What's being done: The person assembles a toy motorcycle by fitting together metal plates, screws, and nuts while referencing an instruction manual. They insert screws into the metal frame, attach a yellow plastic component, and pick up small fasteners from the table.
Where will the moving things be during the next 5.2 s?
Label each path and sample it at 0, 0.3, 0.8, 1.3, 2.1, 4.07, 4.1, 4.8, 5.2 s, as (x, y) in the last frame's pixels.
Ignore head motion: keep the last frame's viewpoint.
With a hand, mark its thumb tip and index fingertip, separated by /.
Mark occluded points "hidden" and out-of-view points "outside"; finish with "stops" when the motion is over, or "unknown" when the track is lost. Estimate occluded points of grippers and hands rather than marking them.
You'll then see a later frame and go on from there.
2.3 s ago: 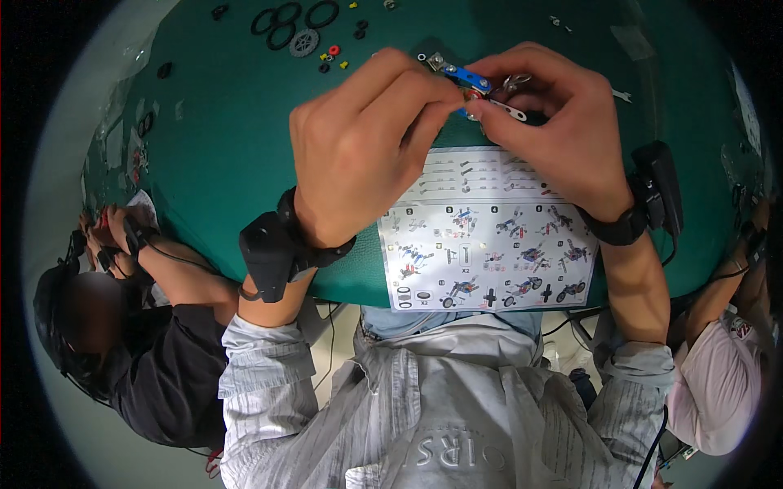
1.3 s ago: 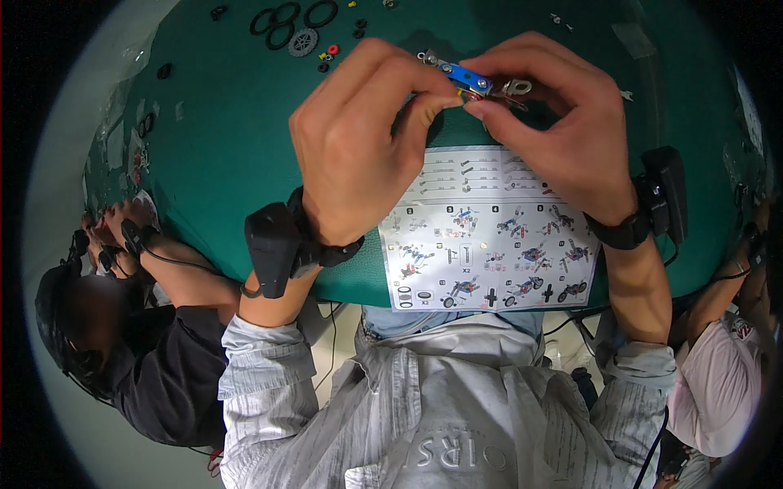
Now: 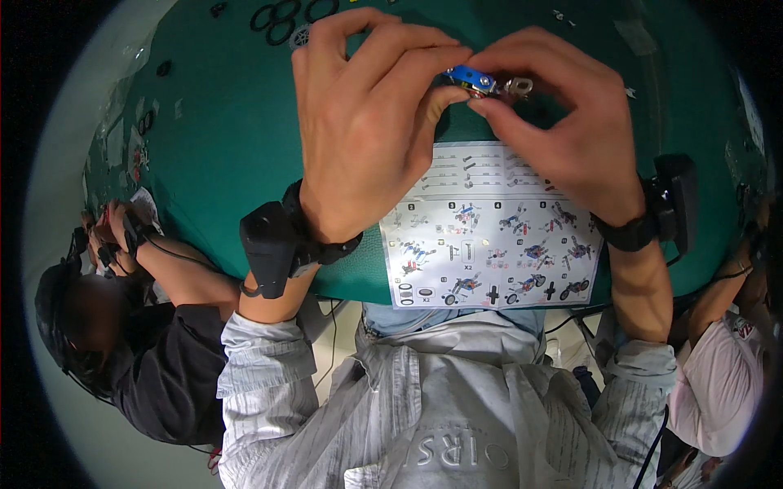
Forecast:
partly assembled toy motorcycle frame: (481, 84) (478, 75) (482, 75) (480, 73) (470, 71) (488, 71) stops
small yellow plastic pin: (466, 89) (466, 85) (468, 85) (469, 86) (462, 81) (480, 77) (483, 79) (477, 83) (469, 73)
left hand: (447, 93)/(465, 55) (444, 86)/(450, 29) (456, 90)/(454, 47) (450, 90)/(460, 47) (446, 88)/(444, 52) (444, 87)/(428, 73) (447, 89)/(427, 74) (440, 92)/(435, 81) (426, 92)/(439, 72)
right hand: (489, 110)/(474, 74) (488, 96)/(474, 56) (494, 97)/(481, 54) (493, 95)/(482, 52) (482, 92)/(479, 45) (504, 94)/(488, 45) (507, 96)/(491, 45) (505, 109)/(500, 46) (496, 106)/(499, 36)

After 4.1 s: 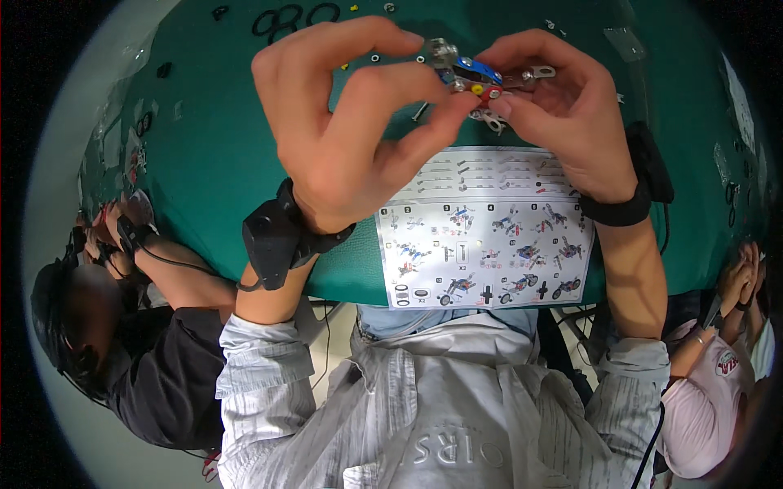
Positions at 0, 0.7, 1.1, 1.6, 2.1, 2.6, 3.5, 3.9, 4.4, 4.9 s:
partly assembled toy motorcycle frame: (482, 83) (488, 85) (485, 84) (480, 101) (470, 106) (471, 97) (464, 95) (453, 96) (467, 81) (479, 78)
small yellow plastic pin: (477, 89) (471, 93) (465, 84) (460, 86) (456, 88) (452, 89) hidden hidden hidden (460, 77)
left hand: (444, 99)/(426, 85) (436, 102)/(434, 91) (424, 101)/(437, 83) (438, 117)/(425, 88) (437, 126)/(417, 87) (442, 102)/(436, 90) (444, 91)/(440, 95) (441, 95)/(425, 97) (440, 86)/(444, 90) (454, 81)/(429, 62)
right hand: (499, 105)/(485, 57) (497, 117)/(494, 58) (488, 114)/(493, 49) (519, 119)/(512, 75) (506, 125)/(493, 80) (469, 112)/(485, 65) (473, 124)/(474, 74) (469, 126)/(461, 81) (463, 101)/(470, 51) (478, 96)/(496, 55)

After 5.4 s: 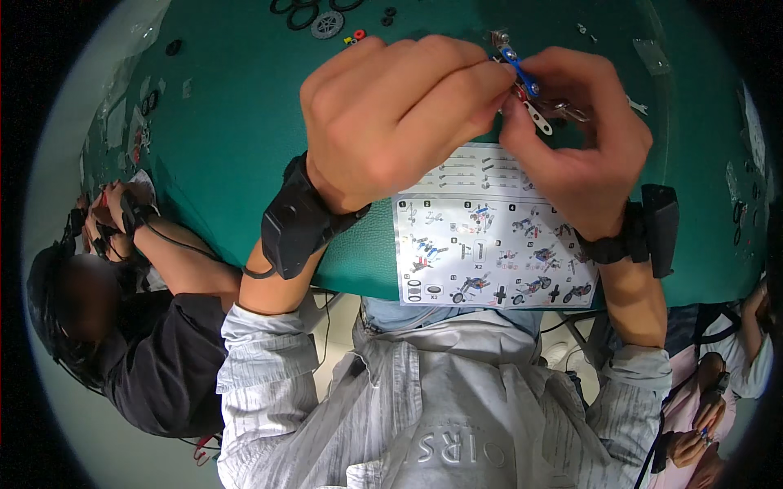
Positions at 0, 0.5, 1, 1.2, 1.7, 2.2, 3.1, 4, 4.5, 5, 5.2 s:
partly assembled toy motorcycle frame: (524, 84) (523, 82) (522, 80) (522, 81) (511, 88) (509, 78) (507, 72) (500, 80) (498, 87) stops
small yellow plastic pin: hidden hidden hidden hidden hidden (497, 80) hidden (485, 82) (482, 88) stops
left hand: (478, 92)/(495, 75) (476, 90)/(497, 75) (475, 83)/(496, 72) (470, 87)/(492, 73) (481, 99)/(491, 77) (497, 85)/(490, 61) (489, 77)/(472, 60) (483, 81)/(469, 63) (482, 88)/(466, 73) stops
right hand: (513, 104)/(531, 58) (512, 100)/(523, 62) (515, 96)/(521, 64) (515, 99)/(523, 65) (516, 103)/(517, 73) (509, 93)/(513, 57) (511, 91)/(506, 45) (507, 99)/(505, 65) (508, 111)/(510, 82) (507, 112)/(508, 83) (505, 112)/(503, 80)

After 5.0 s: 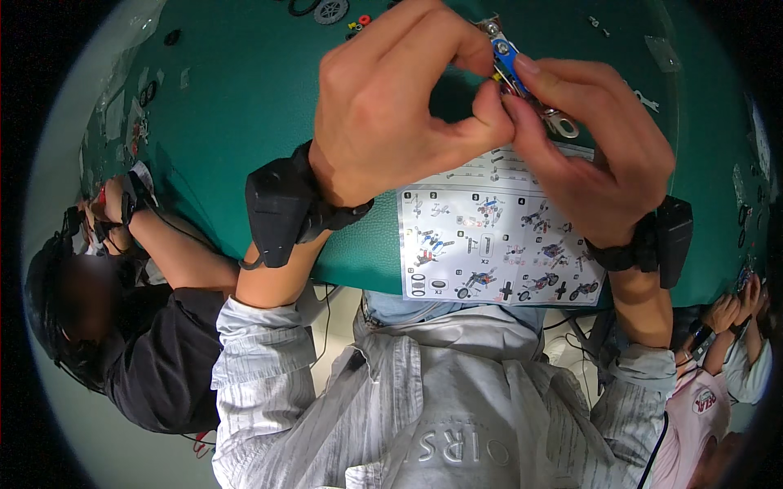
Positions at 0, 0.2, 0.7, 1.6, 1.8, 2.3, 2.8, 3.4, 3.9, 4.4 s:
partly assembled toy motorcycle frame: (513, 76) (512, 76) (519, 64) (521, 65) (519, 75) (523, 92) (520, 96) (517, 72) (516, 74) (517, 78)
small yellow plastic pin: (497, 76) (493, 76) (483, 68) hidden hidden hidden hidden hidden hidden hidden
left hand: (498, 75)/(482, 59) (495, 77)/(478, 61) (482, 73)/(469, 57) (488, 69)/(466, 28) (486, 81)/(477, 47) (501, 82)/(506, 71) (500, 95)/(506, 67) (486, 88)/(490, 38) (471, 87)/(468, 23) (490, 103)/(492, 28)
right hand: (521, 102)/(525, 72) (519, 102)/(520, 69) (529, 94)/(533, 52) (542, 89)/(538, 37) (545, 102)/(538, 44) (550, 112)/(546, 72) (551, 120)/(542, 83) (560, 98)/(567, 65) (568, 122)/(582, 96) (571, 130)/(587, 108)

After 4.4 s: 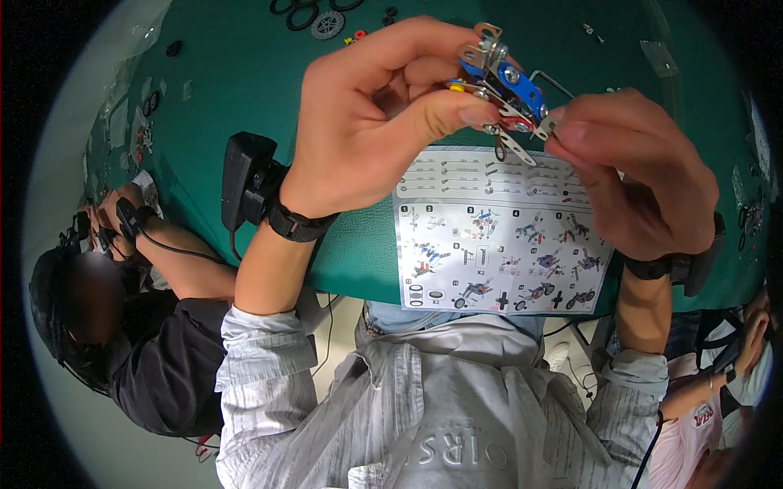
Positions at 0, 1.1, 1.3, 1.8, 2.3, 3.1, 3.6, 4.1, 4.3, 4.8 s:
partly assembled toy motorcycle frame: (510, 98) (526, 109) (519, 112) (520, 129) (522, 120) (537, 120) (528, 107) (518, 129) (503, 108) (503, 105)
left hand: (484, 124)/(487, 48) (492, 145)/(499, 63) (500, 146)/(506, 66) (505, 128)/(515, 104) (488, 131)/(511, 79) (488, 162)/(496, 65) (493, 141)/(490, 47) (468, 124)/(498, 86) (462, 115)/(481, 75) (460, 119)/(475, 69)
right hand: (562, 146)/(577, 127) (567, 131)/(574, 95) (564, 131)/(571, 103) (549, 154)/(551, 115) (553, 138)/(551, 113) (561, 144)/(570, 96) (541, 144)/(537, 82) (549, 132)/(536, 83) (530, 122)/(535, 83) (519, 126)/(529, 79)

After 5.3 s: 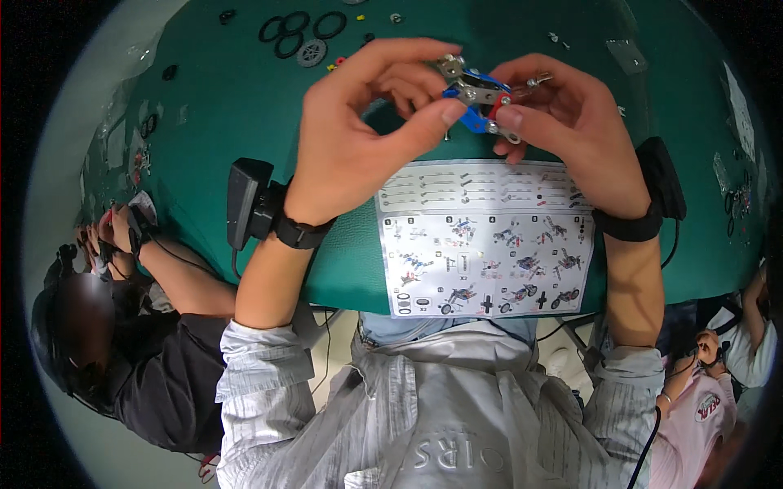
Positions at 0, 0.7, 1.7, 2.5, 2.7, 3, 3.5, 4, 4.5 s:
partly assembled toy motorcycle frame: (488, 101) (477, 91) (502, 56) (503, 47) (504, 50) (493, 53) (500, 57) (494, 61) (494, 66)
left hand: (446, 114)/(446, 57) (446, 107)/(441, 44) (404, 124)/(416, 110) (399, 118)/(412, 103) (399, 116)/(412, 101) (397, 127)/(402, 115) (403, 122)/(421, 110) (396, 122)/(409, 112) (407, 104)/(409, 98)
right hand: (500, 118)/(486, 86) (496, 142)/(485, 75) (509, 98)/(519, 48) (514, 85)/(526, 42) (510, 82)/(524, 43) (502, 81)/(515, 45) (511, 74)/(525, 44) stops

